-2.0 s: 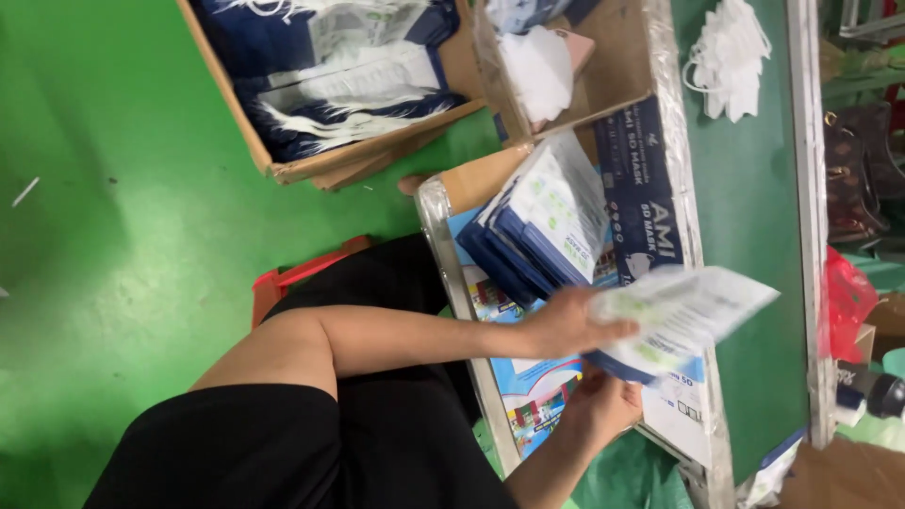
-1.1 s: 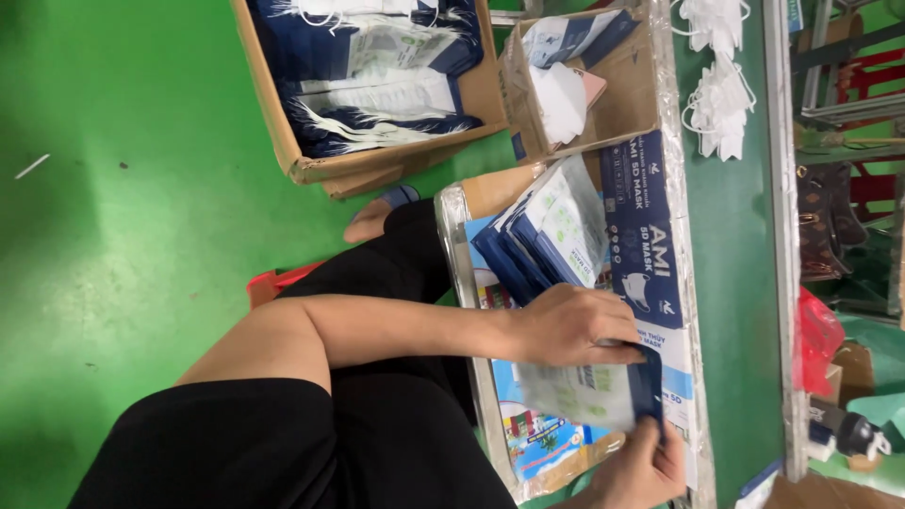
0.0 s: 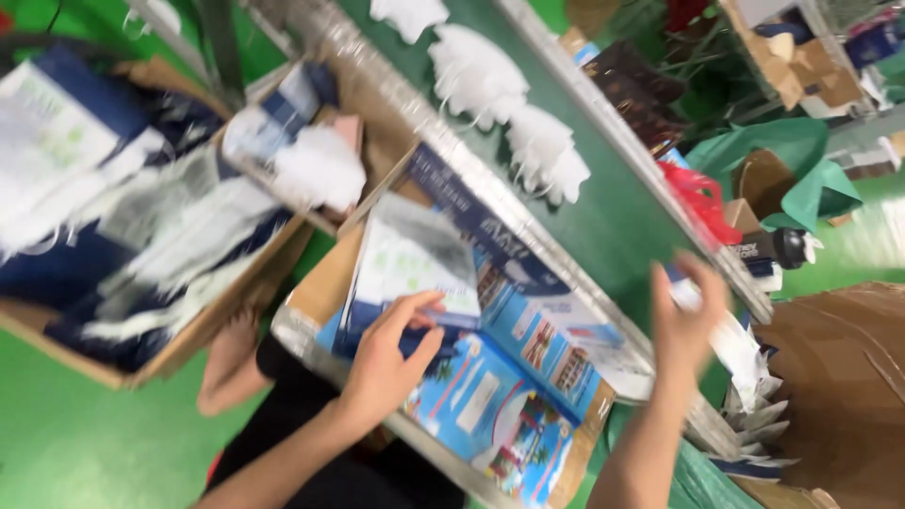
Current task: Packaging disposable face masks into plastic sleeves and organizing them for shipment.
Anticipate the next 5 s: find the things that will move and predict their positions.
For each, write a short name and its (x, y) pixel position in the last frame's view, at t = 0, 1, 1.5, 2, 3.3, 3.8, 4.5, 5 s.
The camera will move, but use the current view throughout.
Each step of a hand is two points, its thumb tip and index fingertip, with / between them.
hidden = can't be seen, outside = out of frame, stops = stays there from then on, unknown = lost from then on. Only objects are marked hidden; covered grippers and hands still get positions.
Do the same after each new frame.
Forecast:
white and navy mask pouch: (711, 322) (704, 297) stops
white and navy mask pouch: (413, 266) (413, 266) (413, 266) (429, 247) (504, 315) (557, 324) (587, 345) (524, 381)
stack of white masks: (546, 153) (616, 386) (595, 380) (589, 341) (555, 420) hidden hidden hidden
left hand: (443, 339)/(443, 296) (555, 384)/(580, 349) (543, 389)/(577, 332) (469, 309)/(466, 298) (529, 368)/(526, 349) (537, 399)/(535, 377) (510, 407)/(470, 342) (505, 392)/(495, 377)
right hand: (658, 266)/(681, 265) (564, 389)/(614, 365) (540, 401)/(583, 366) (576, 346)/(578, 334) (535, 390)/(547, 367) (551, 405)/(550, 387) (612, 400)/(617, 386) (570, 374)/(581, 359)

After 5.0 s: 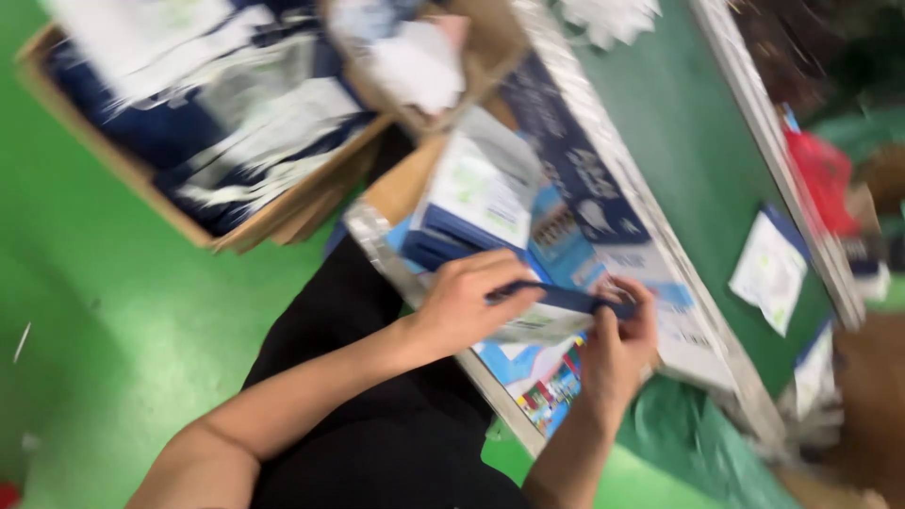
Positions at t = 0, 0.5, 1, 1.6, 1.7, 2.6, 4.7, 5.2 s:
white and navy mask pouch: (552, 311) (558, 309) (839, 340) stops
white and navy mask pouch: (481, 187) (481, 187) (481, 187) (481, 187) (481, 187) (481, 205) (490, 198) (508, 269)
stack of white masks: (611, 18) (611, 18) (611, 18) (670, 276) (615, 316) (637, 371) hidden hidden
left hand: (536, 294)/(529, 280) (572, 291)/(566, 286) (563, 257)/(579, 220) (606, 279)/(646, 251) (574, 309)/(603, 289) (500, 278)/(507, 270) unknown
right hand: (601, 303)/(616, 290) (608, 316)/(619, 316) (669, 105)/(692, 101) (631, 303)/(667, 271) (611, 346)/(661, 319) (619, 367)/(618, 349) (489, 283)/(506, 264) (599, 341)/(610, 337)

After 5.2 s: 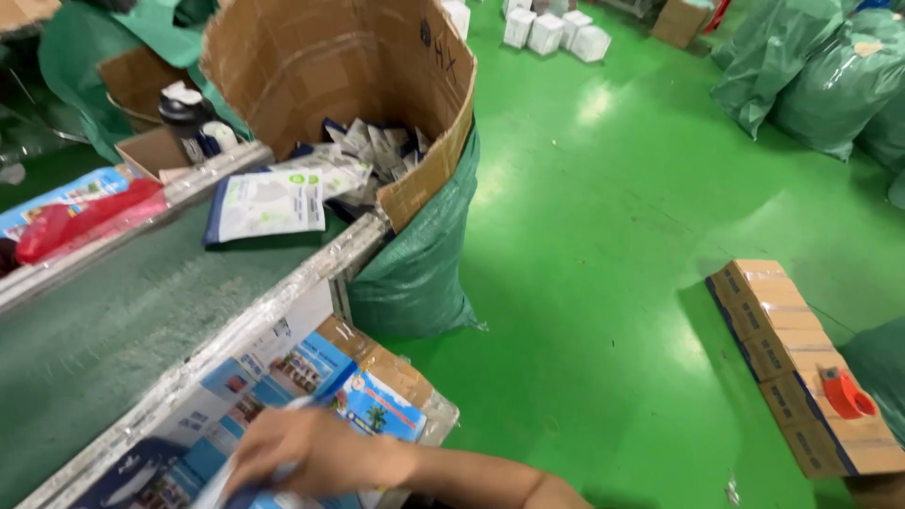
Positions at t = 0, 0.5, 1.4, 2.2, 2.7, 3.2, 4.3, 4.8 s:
white and navy mask pouch: (254, 474) (272, 478) (310, 163) stops
white and navy mask pouch: hidden hidden (234, 478) (234, 478) (234, 478) (230, 485) (161, 457) (147, 471)
stack of white masks: hidden hidden (70, 401) (369, 376) (364, 371) (359, 371) (280, 445) (255, 471)
right hand: (257, 471)/(250, 465) (278, 439)/(291, 440) (71, 392)/(67, 341) (377, 390)/(354, 340) (377, 381)/(357, 343) (364, 352)/(361, 339) (256, 476)/(253, 454) (250, 495)/(241, 486)

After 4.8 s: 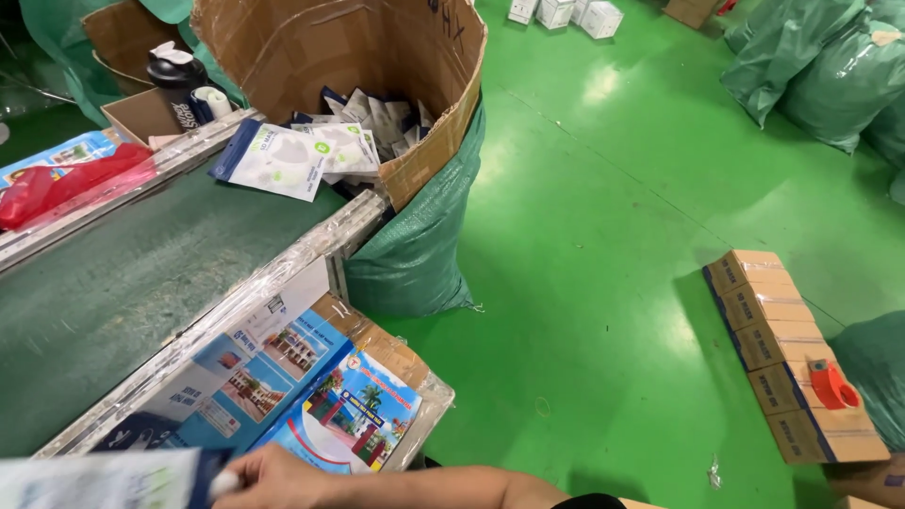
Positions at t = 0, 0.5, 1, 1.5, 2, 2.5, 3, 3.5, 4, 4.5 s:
white and navy mask pouch: (113, 482) (108, 492) (293, 421) (326, 425) (343, 217) (343, 206) stops
white and navy mask pouch: hidden hidden outside outside outside outside outside outside outside (191, 496)
stack of white masks: outside outside outside outside outside (18, 364) (312, 367) (371, 391) (346, 385) (319, 464)
right hand: (217, 508)/(209, 499) (216, 484)/(208, 476) (297, 402)/(282, 393) (327, 366)/(329, 367) (312, 222)/(325, 216) outside (319, 395)/(281, 344) (365, 422)/(329, 376) (327, 378)/(320, 365) (263, 466)/(248, 433)

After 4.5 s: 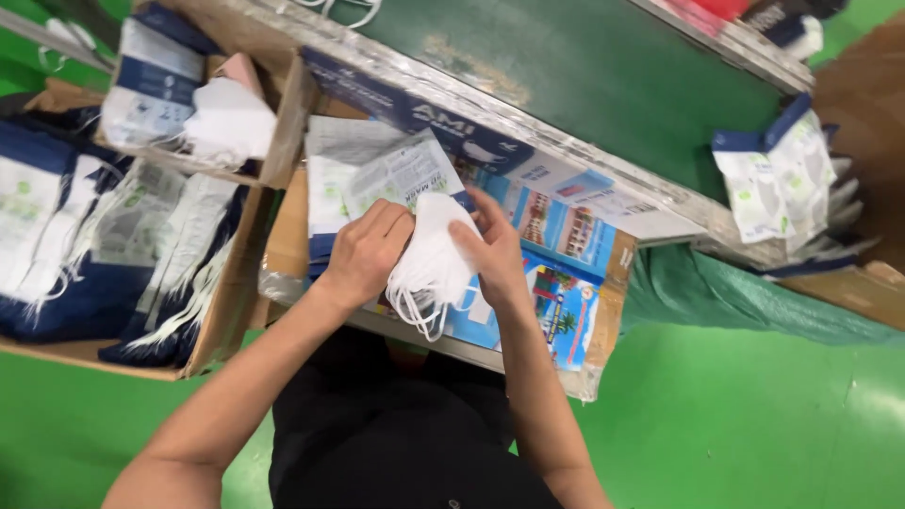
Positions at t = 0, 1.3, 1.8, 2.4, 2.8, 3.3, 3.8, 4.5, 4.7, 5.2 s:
white and navy mask pouch: (403, 181) (373, 168) (448, 204) (434, 274) (647, 225) (702, 87) (702, 87) hidden hidden hidden
white and navy mask pouch: (337, 170) (337, 170) (337, 170) (337, 170) (337, 170) (337, 170) (337, 170) (337, 170) (337, 170) (364, 201)
stack of white masks: outside outside outside outside outside outside (471, 105) (529, 289) (528, 279) (441, 298)
left hand: (408, 240)/(408, 229) (392, 223)/(393, 207) unknown
right hand: (454, 225)/(463, 193) (414, 255)/(415, 239) (503, 240)/(504, 228) (512, 262)/(513, 259) (687, 229)/(700, 229) outside (465, 159)/(482, 99) (521, 312)/(541, 260) (547, 290)/(550, 271) (471, 262)/(468, 248)

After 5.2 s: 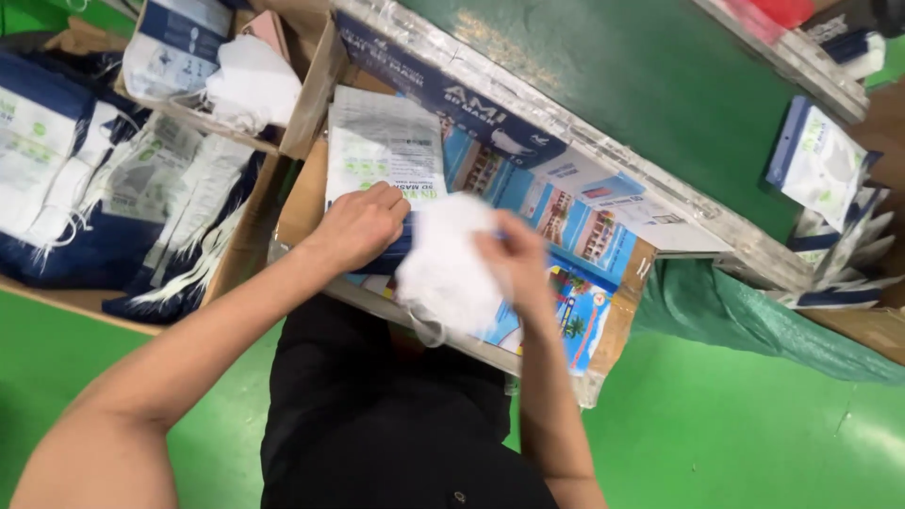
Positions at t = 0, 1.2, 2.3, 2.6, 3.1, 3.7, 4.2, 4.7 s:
white and navy mask pouch: (385, 158) (453, 192) (603, 272) (661, 251) (580, 247) (794, 125) stops
stack of white masks: (452, 266) (503, 282) hidden hidden hidden hidden hidden hidden
stack of white masks: hidden hidden hidden hidden hidden outside (484, 104) (543, 318)
left hand: (393, 227)/(396, 221) (480, 241)/(475, 223) (570, 331)/(569, 308) (520, 309)/(511, 281) (471, 275)/(462, 253) (387, 190)/(385, 152) (460, 189)/(459, 106) (526, 334)/(549, 278)
right hand: (485, 234)/(484, 220) (511, 254)/(513, 237) (601, 310)/(601, 306) (655, 301)/(657, 281) (602, 262)/(623, 243) outside (484, 130)/(503, 74) (519, 325)/(562, 282)

